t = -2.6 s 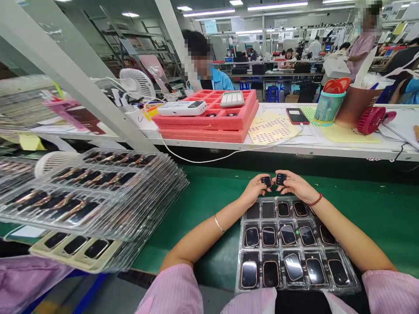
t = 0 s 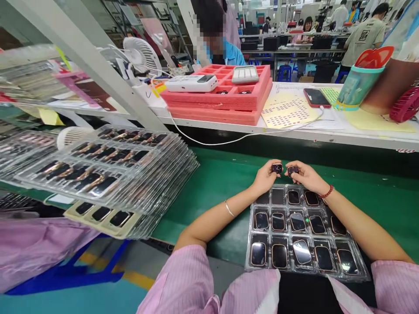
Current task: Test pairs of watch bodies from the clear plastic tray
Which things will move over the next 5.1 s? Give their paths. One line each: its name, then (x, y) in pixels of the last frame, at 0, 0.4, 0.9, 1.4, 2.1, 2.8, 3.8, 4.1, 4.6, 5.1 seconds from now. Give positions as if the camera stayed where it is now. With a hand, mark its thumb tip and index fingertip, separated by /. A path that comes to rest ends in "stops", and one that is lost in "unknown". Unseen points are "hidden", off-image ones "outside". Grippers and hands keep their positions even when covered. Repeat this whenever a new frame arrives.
left hand: (278, 173)/(281, 162) (275, 171)/(280, 163) (277, 175)/(279, 163) (277, 176)/(281, 164) (278, 174)/(279, 158) (278, 175)/(280, 160) (279, 174)/(278, 156) (280, 174)/(276, 154) (282, 170)/(280, 158) (281, 167)/(283, 167)

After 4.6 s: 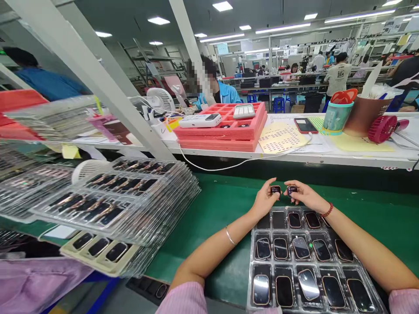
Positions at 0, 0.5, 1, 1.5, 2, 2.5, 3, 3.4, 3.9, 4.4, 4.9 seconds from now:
left hand: (281, 192)/(278, 180) (280, 189)/(282, 189) (282, 192)/(281, 186) (280, 199)/(278, 182) (280, 199)/(281, 185) (281, 194)/(283, 190) (280, 195)/(283, 190) (280, 197)/(281, 185) stops

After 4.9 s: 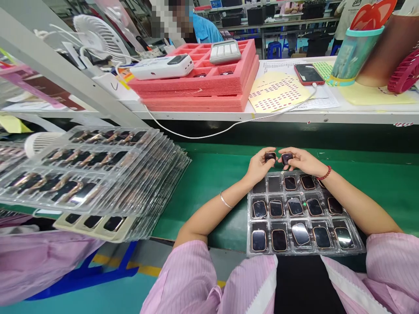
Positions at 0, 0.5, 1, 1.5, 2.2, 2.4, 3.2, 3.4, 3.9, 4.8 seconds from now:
gold-rimmed smartwatch body: (270, 157) (271, 156) (272, 156) (271, 157) (273, 162) (274, 160) (273, 161) (273, 163) (268, 165) (270, 171)
left hand: (275, 161)/(276, 150) (275, 164)/(276, 146) (278, 160)/(276, 146) (278, 161)/(276, 150) (274, 154)/(277, 156) (275, 155)/(277, 155) (281, 168)/(280, 156) (280, 168)/(280, 159) (276, 169)/(275, 160) (277, 172)/(276, 163)
right hand: (286, 164)/(279, 153) (289, 167)/(279, 152) (285, 165)/(279, 156) (285, 166)/(277, 157) (282, 164)/(282, 164) (283, 166)/(282, 164) (282, 170)/(279, 161) (283, 170)/(281, 162) (284, 166)/(282, 163) (282, 172)/(278, 162)

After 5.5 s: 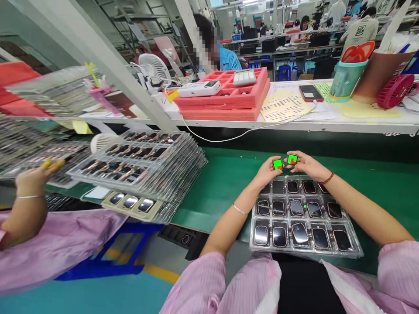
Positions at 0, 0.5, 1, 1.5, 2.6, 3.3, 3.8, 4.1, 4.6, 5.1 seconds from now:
right hand: (293, 168)/(287, 154) (291, 171)/(287, 161) (291, 169)/(286, 160) (293, 170)/(287, 160) (292, 165)/(289, 154) (293, 168)/(289, 157) (293, 171)/(289, 162) (292, 172)/(288, 164) stops

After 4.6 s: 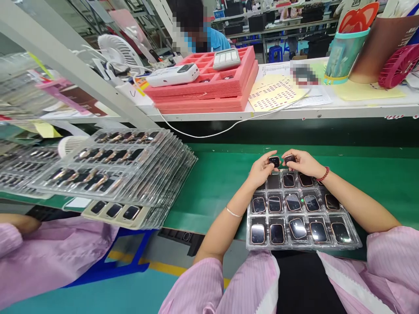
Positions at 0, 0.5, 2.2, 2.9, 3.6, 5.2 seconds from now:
gold-rimmed smartwatch body: (274, 161) (274, 162) (269, 159) (262, 253) (276, 163) (266, 166)
gold-rimmed smartwatch body: (289, 160) (288, 160) (287, 161) (295, 161) (310, 201) (320, 154)
left hand: (276, 165)/(276, 152) (276, 165)/(278, 156) (274, 172)/(273, 154) (257, 277)/(289, 214) (281, 169)/(279, 156) (271, 177)/(274, 157)
right hand: (287, 166)/(282, 160) (286, 167)/(281, 159) (286, 170)/(281, 162) (299, 152)/(287, 153) (328, 199)/(289, 187) (313, 172)/(295, 143)

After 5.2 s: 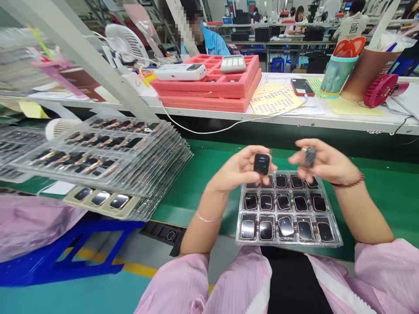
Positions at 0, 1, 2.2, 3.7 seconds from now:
gold-rimmed smartwatch body: (261, 164) (266, 165) (265, 161) (253, 179)
gold-rimmed smartwatch body: (310, 157) (281, 163) (279, 163) (268, 178)
left hand: (265, 174)/(269, 157) (272, 170)/(271, 160) (263, 160)/(267, 152) (257, 169)/(258, 164)
right hand: (302, 172)/(289, 146) (279, 170)/(273, 158) (279, 166)/(274, 157) (268, 173)/(266, 173)

